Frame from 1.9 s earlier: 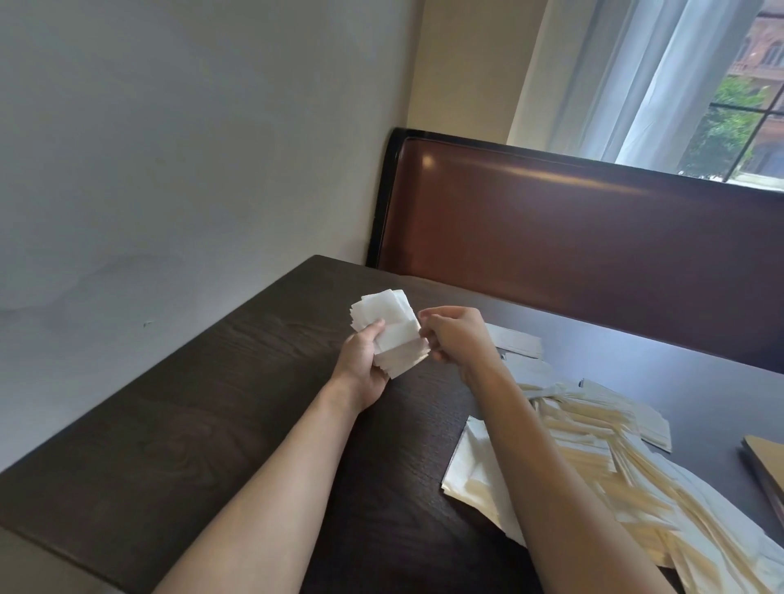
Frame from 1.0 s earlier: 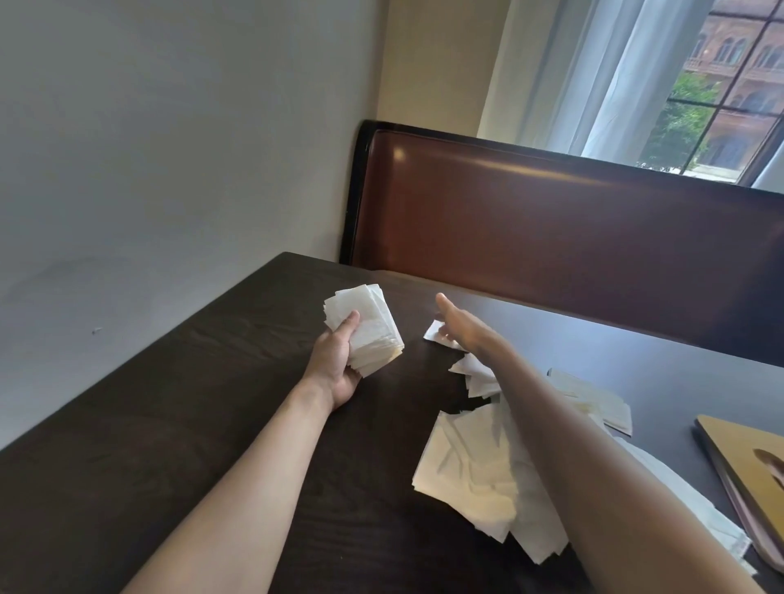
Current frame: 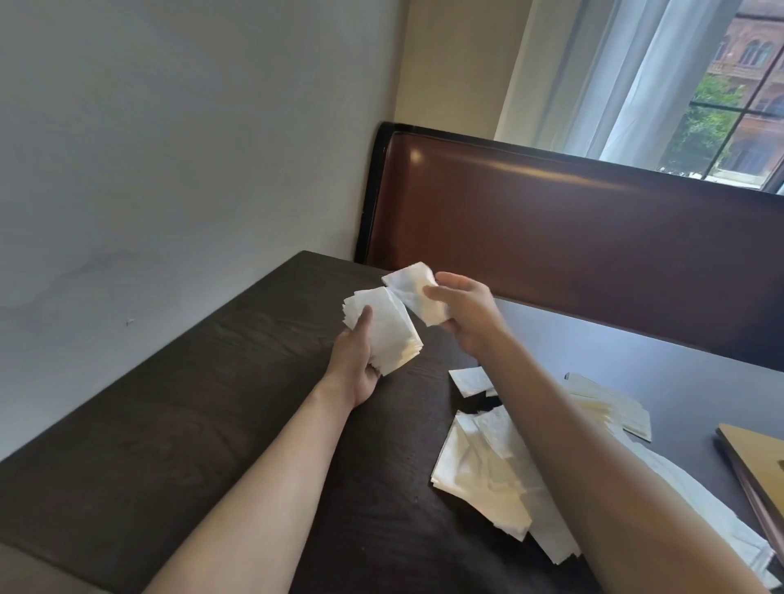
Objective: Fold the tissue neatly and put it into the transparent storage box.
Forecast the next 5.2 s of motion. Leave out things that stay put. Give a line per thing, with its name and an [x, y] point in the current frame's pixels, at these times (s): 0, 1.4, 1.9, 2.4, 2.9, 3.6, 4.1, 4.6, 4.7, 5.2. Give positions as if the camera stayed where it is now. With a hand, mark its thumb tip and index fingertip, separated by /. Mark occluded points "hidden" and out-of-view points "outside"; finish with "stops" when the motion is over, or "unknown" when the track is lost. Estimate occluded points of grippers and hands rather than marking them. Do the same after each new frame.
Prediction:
thick stack of white tissues: [386, 329] [422, 345] [425, 343] [425, 347] [426, 349] [479, 361] [684, 547] outside outside outside
folded white tissue: [418, 291] [430, 336] hidden hidden hidden hidden hidden hidden hidden hidden
folded white tissue: [473, 380] [488, 361] [462, 310] [451, 287] [433, 341] hidden hidden hidden hidden hidden
left hand: [372, 303]/[383, 312] [417, 333]/[413, 337] [416, 328]/[416, 332] [417, 332]/[416, 336] [425, 334]/[423, 334] [473, 372]/[462, 335] [681, 580]/[649, 495] outside/[736, 561] outside/[730, 554] [698, 556]/[694, 530]
right hand: [425, 291]/[433, 279] [490, 350]/[501, 361] [468, 303]/[453, 309] [467, 273]/[459, 272] [447, 331]/[442, 328] [506, 358]/[508, 343] [735, 536]/[718, 499] outside outside outside

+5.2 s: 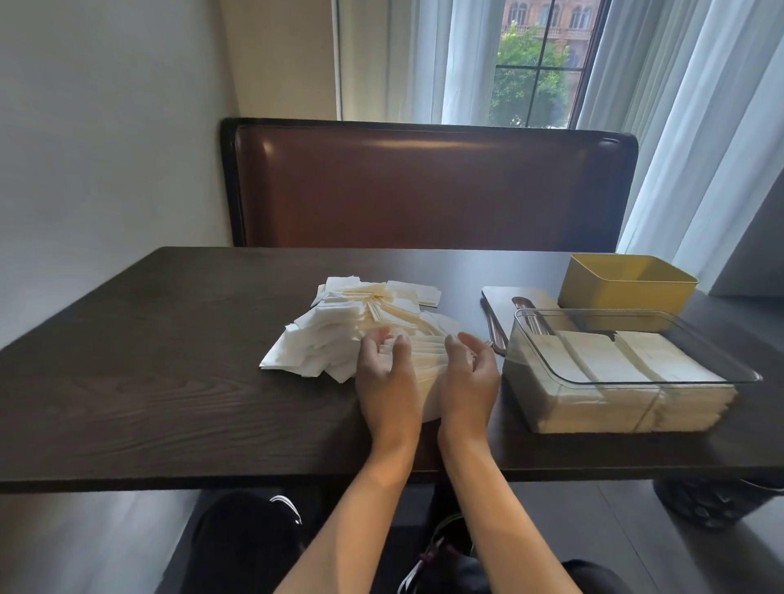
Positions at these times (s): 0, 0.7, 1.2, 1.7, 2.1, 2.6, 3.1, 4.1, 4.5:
left hand: [394, 338]/[394, 326] [394, 342]/[393, 326] [393, 337]/[419, 333] [412, 377]/[408, 338] [404, 332]/[401, 328] [392, 333]/[403, 326] [387, 339]/[390, 320] [415, 333]/[431, 343] [416, 371]/[408, 340]
right hand: [453, 338]/[458, 331] [455, 346]/[443, 335] [471, 325]/[451, 361] [465, 325]/[451, 330] [450, 335]/[449, 323] [462, 329]/[436, 332] [441, 332]/[436, 329] [468, 317]/[455, 360] [460, 325]/[443, 336]

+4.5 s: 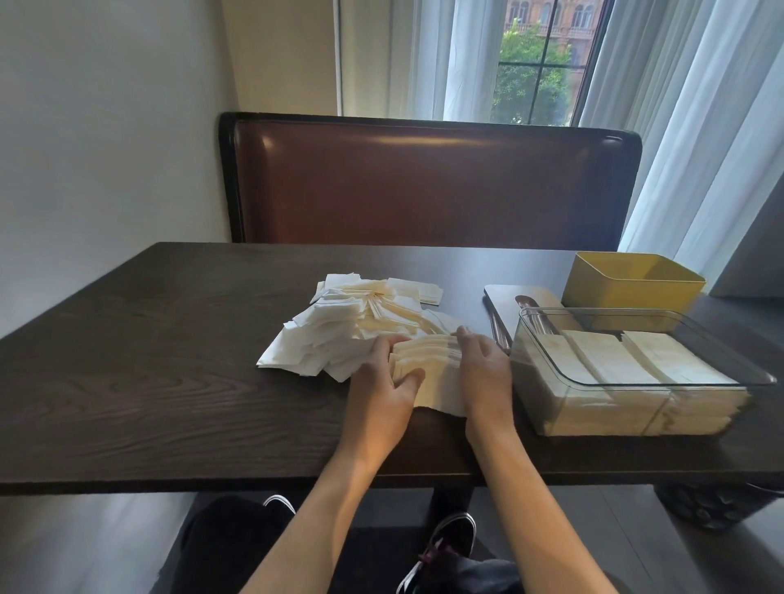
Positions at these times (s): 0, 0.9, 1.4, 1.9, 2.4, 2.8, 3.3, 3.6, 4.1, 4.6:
thick stack of white tissues: [432, 372] [436, 381] [432, 374] [469, 339] [564, 292] [580, 326] [557, 342] [560, 338] [556, 345] [577, 326]
left hand: [418, 371]/[410, 339] [404, 329]/[403, 320] [373, 305]/[399, 322] [446, 284]/[458, 319] [581, 307]/[553, 278] [530, 270]/[540, 292] [522, 282]/[534, 298] [518, 274]/[532, 289] [531, 275]/[538, 287] [535, 269]/[540, 279]
right hand: [464, 324]/[446, 335] [455, 326]/[438, 321] [464, 323]/[428, 323] [480, 309]/[482, 302] [570, 263]/[559, 279] [583, 305]/[586, 328] [559, 325]/[576, 342] [565, 314]/[574, 331] [567, 347]/[580, 357] [593, 307]/[593, 317]

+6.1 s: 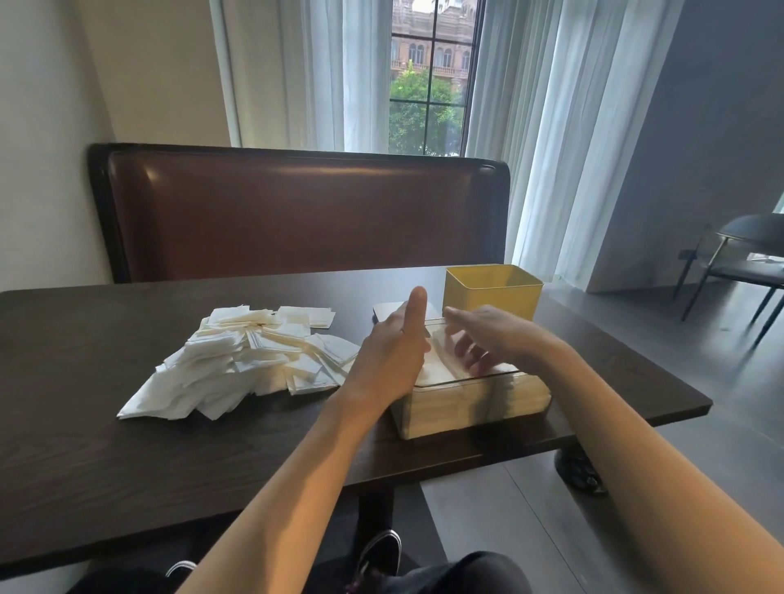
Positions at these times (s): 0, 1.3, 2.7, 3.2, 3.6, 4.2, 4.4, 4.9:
thick stack of white tissues: [456, 359] [470, 352] stops
thin stack of folded white tissues: hidden [327, 355] [290, 319] [259, 331] [260, 342] [250, 326] [261, 331] [256, 331]
loosely folded white tissue: hidden hidden hidden [314, 366] [320, 366] [308, 334] [303, 328] [309, 358]
left hand: [418, 284]/[435, 298] [264, 304]/[303, 323] [275, 311]/[304, 313] [249, 320]/[271, 311] [246, 315]/[277, 320] [239, 297]/[272, 307] [249, 292]/[285, 312] [251, 306]/[281, 318]
right hand: [440, 309]/[443, 340] [334, 343]/[340, 344] [306, 330]/[297, 319] [316, 358]/[330, 356] [313, 340]/[322, 336] [313, 299]/[312, 288] [299, 291]/[301, 278] [315, 308]/[323, 298]

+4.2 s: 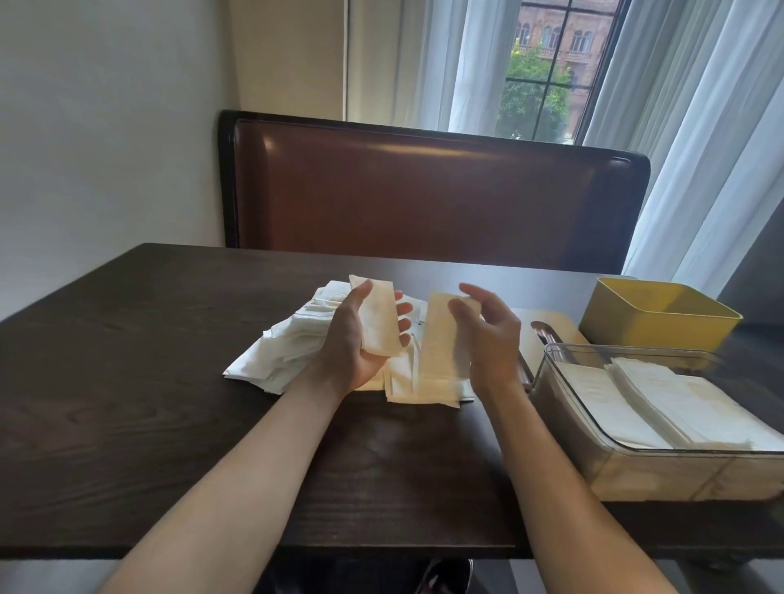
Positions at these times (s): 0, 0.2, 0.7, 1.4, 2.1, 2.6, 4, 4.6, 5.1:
thin stack of folded white tissues: [377, 316] [389, 324] [386, 324] [389, 332] [371, 318] [359, 314] [393, 333] [411, 344] [396, 334]
loosely folded white tissue: [445, 337] [445, 330] [439, 363] [443, 354] [426, 346] [436, 332] [397, 333] hidden hidden
left hand: [374, 284]/[404, 299] [387, 280]/[419, 306] [389, 295]/[418, 314] [399, 307]/[437, 319] [370, 293]/[404, 298] [354, 285]/[390, 292] [391, 314]/[424, 318] [398, 308]/[431, 320] [379, 308]/[416, 315]
right hand: [455, 297]/[458, 284] [449, 288]/[452, 273] [454, 308]/[463, 297] [465, 310]/[474, 301] [454, 287]/[432, 293] [454, 292]/[449, 297] [410, 328]/[408, 344] [421, 319]/[403, 319] [434, 317]/[422, 343]

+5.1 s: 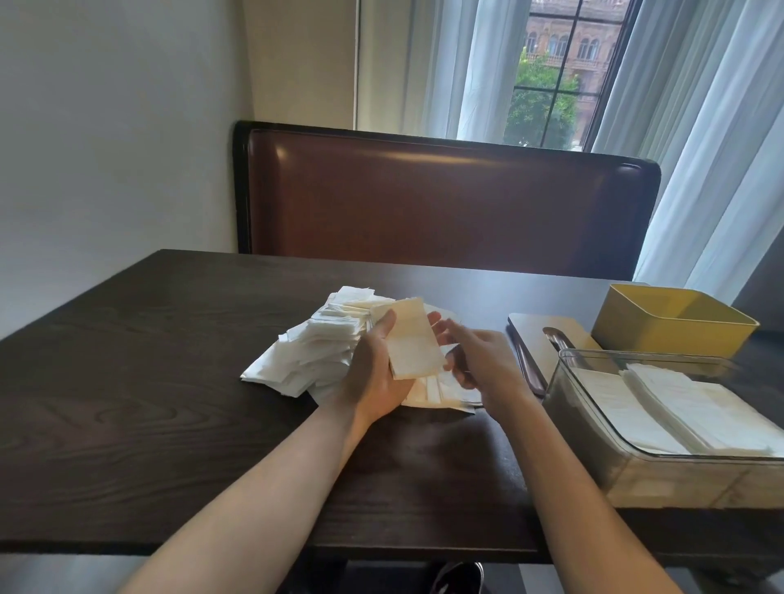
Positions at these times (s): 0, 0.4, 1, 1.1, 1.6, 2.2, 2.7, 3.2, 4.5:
thin stack of folded white tissues: [409, 338] [399, 337] [398, 339] [402, 340] [430, 351] [386, 330] [402, 342] [421, 357] [380, 338]
folded white tissue: [456, 385] [453, 377] [467, 331] [475, 326] [433, 350] hidden hidden hidden hidden
creased white tissue: hidden hidden [453, 388] [453, 388] [453, 388] [449, 362] [447, 349] [439, 350] [383, 341]
left hand: [393, 312]/[429, 319] [385, 304]/[418, 309] [392, 298]/[416, 312] [391, 293]/[422, 312] [420, 325]/[448, 324] [381, 296]/[398, 298] [398, 293]/[423, 308] [414, 312]/[439, 326] [375, 306]/[395, 308]
right hand: [447, 322]/[435, 347] [435, 360]/[447, 346] [475, 304]/[473, 308] [477, 302]/[470, 298] [460, 313]/[439, 319] [445, 331]/[447, 333] [455, 307]/[443, 309] [459, 312]/[454, 311] [410, 356]/[425, 349]

